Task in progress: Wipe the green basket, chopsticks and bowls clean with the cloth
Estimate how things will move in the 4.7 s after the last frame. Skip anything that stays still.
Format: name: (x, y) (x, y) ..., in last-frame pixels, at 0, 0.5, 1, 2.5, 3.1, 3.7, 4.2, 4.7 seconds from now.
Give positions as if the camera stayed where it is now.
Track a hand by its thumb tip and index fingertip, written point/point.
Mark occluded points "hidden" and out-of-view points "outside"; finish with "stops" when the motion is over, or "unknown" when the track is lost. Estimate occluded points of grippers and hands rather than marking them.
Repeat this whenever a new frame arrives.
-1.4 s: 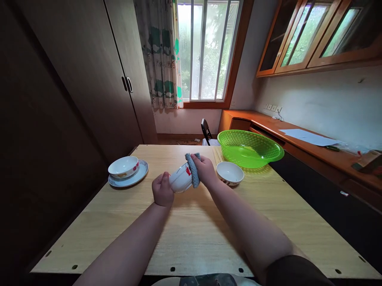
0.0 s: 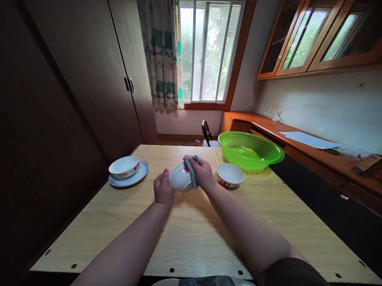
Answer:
blue-grey cloth: (192, 172) (193, 170) (187, 175) (175, 183) (174, 181) (192, 170) (185, 177) (194, 170)
left hand: (167, 168)/(170, 179) (164, 167)/(171, 162) (168, 166)/(174, 163) (164, 171)/(175, 165) (165, 169)/(172, 167) (168, 168)/(176, 171) (169, 168)/(176, 170) (164, 168)/(173, 173)
right hand: (189, 157)/(184, 158) (192, 158)/(187, 158) (185, 162)/(180, 159) (176, 184)/(169, 175) (176, 181)/(168, 172) (191, 157)/(186, 157) (182, 165)/(178, 161) (194, 154)/(186, 154)

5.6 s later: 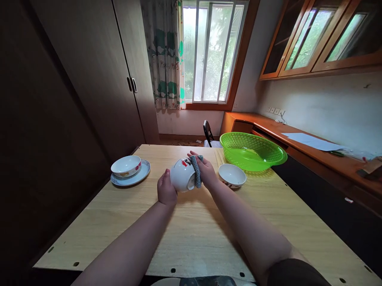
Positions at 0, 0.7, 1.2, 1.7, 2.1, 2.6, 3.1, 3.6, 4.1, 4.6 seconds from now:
white bowl with red and black pattern: (182, 175) (176, 173) (178, 173) (178, 175) (174, 175) (175, 173) (175, 173) (176, 174) (175, 173) (173, 171)
blue-grey cloth: (196, 171) (182, 178) (179, 182) (186, 175) (176, 170) (182, 165) (176, 174) (184, 163) (179, 174) (191, 161)
left hand: (167, 168)/(175, 171) (164, 169)/(174, 161) (166, 168)/(173, 165) (166, 167)/(173, 162) (162, 168)/(171, 162) (161, 170)/(171, 162) (163, 169)/(171, 162) (162, 170)/(172, 161) (162, 169)/(170, 161) (157, 168)/(164, 159)
right hand: (195, 155)/(190, 151) (181, 179)/(176, 170) (178, 175)/(174, 166) (186, 164)/(189, 153) (175, 180)/(176, 164) (186, 169)/(182, 164) (179, 180)/(172, 177) (188, 168)/(183, 163) (183, 178)/(180, 180) (193, 163)/(188, 165)

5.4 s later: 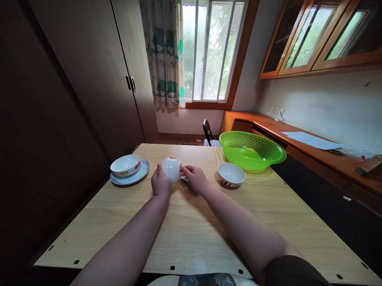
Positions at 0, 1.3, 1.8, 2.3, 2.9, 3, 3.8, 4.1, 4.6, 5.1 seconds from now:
white bowl with red and black pattern: (171, 170) (183, 167) (185, 171) (188, 173) (197, 163) (209, 157) (229, 168) stops
blue-grey cloth: (186, 180) (194, 186) stops
left hand: (159, 164)/(167, 165) (168, 163)/(176, 159) (171, 165)/(181, 162) (174, 166)/(183, 163) (175, 167)/(181, 162) (175, 167)/(180, 163) (174, 166)/(179, 167) stops
right hand: (181, 167)/(178, 171) (196, 158)/(189, 162) (187, 186)/(185, 158) (184, 188)/(185, 158) (192, 177)/(197, 158) (203, 169)/(209, 152) (222, 171)/(229, 162) (222, 173)/(228, 164) stops

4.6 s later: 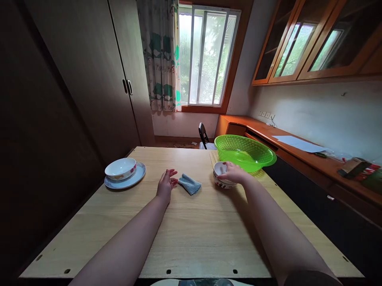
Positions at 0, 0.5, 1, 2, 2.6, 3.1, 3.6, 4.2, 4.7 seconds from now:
blue-grey cloth: (190, 184) (190, 184) (190, 184) (183, 184) (183, 180) (185, 178) (187, 182) (181, 182) (179, 180)
white bowl with red and yellow flowers: (121, 169) (121, 169) (121, 169) (121, 169) (141, 158) (161, 168) (169, 172) (177, 177) (175, 175)
left hand: (168, 168)/(174, 169) (168, 168)/(173, 169) (169, 169)/(173, 169) (119, 171)/(111, 175) (141, 169)/(141, 163) (161, 177)/(161, 171) (164, 175)/(163, 171) (173, 177)/(170, 168) (170, 175)/(167, 165)
right hand: (217, 176)/(223, 164) (218, 177)/(222, 164) (207, 167)/(209, 158) (182, 186)/(184, 181) (187, 177)/(187, 177) (191, 176)/(190, 174) (191, 172)/(191, 171) (185, 180)/(182, 178) (181, 189)/(173, 182)

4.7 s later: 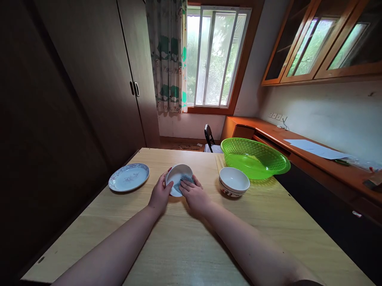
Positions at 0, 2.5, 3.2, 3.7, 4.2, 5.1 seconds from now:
blue-grey cloth: (183, 186) (189, 188) (188, 188) (192, 186) stops
white bowl with red and yellow flowers: (179, 180) (186, 183) (184, 185) stops
left hand: (173, 181)/(170, 170) (185, 196)/(175, 171) (180, 191)/(174, 172) (181, 194)/(178, 174) stops
right hand: (185, 196)/(176, 188) (185, 184)/(186, 181) (184, 188)/(186, 183) (189, 183)/(194, 180) (189, 183)/(196, 177) (188, 184)/(193, 180)

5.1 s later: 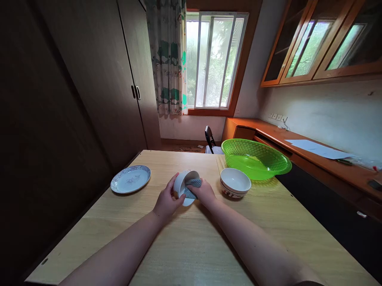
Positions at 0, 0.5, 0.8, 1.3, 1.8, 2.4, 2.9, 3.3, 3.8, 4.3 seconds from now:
white bowl with red and yellow flowers: (187, 188) (185, 188) (185, 190) (183, 189) (184, 190) (184, 191) (185, 194) (184, 189) (183, 191) (184, 195)
left hand: (184, 195)/(177, 174) (182, 194)/(177, 174) (181, 194)/(178, 175) (179, 190)/(177, 176) (180, 190)/(178, 176) (180, 192)/(179, 177) (180, 191)/(181, 178) stops

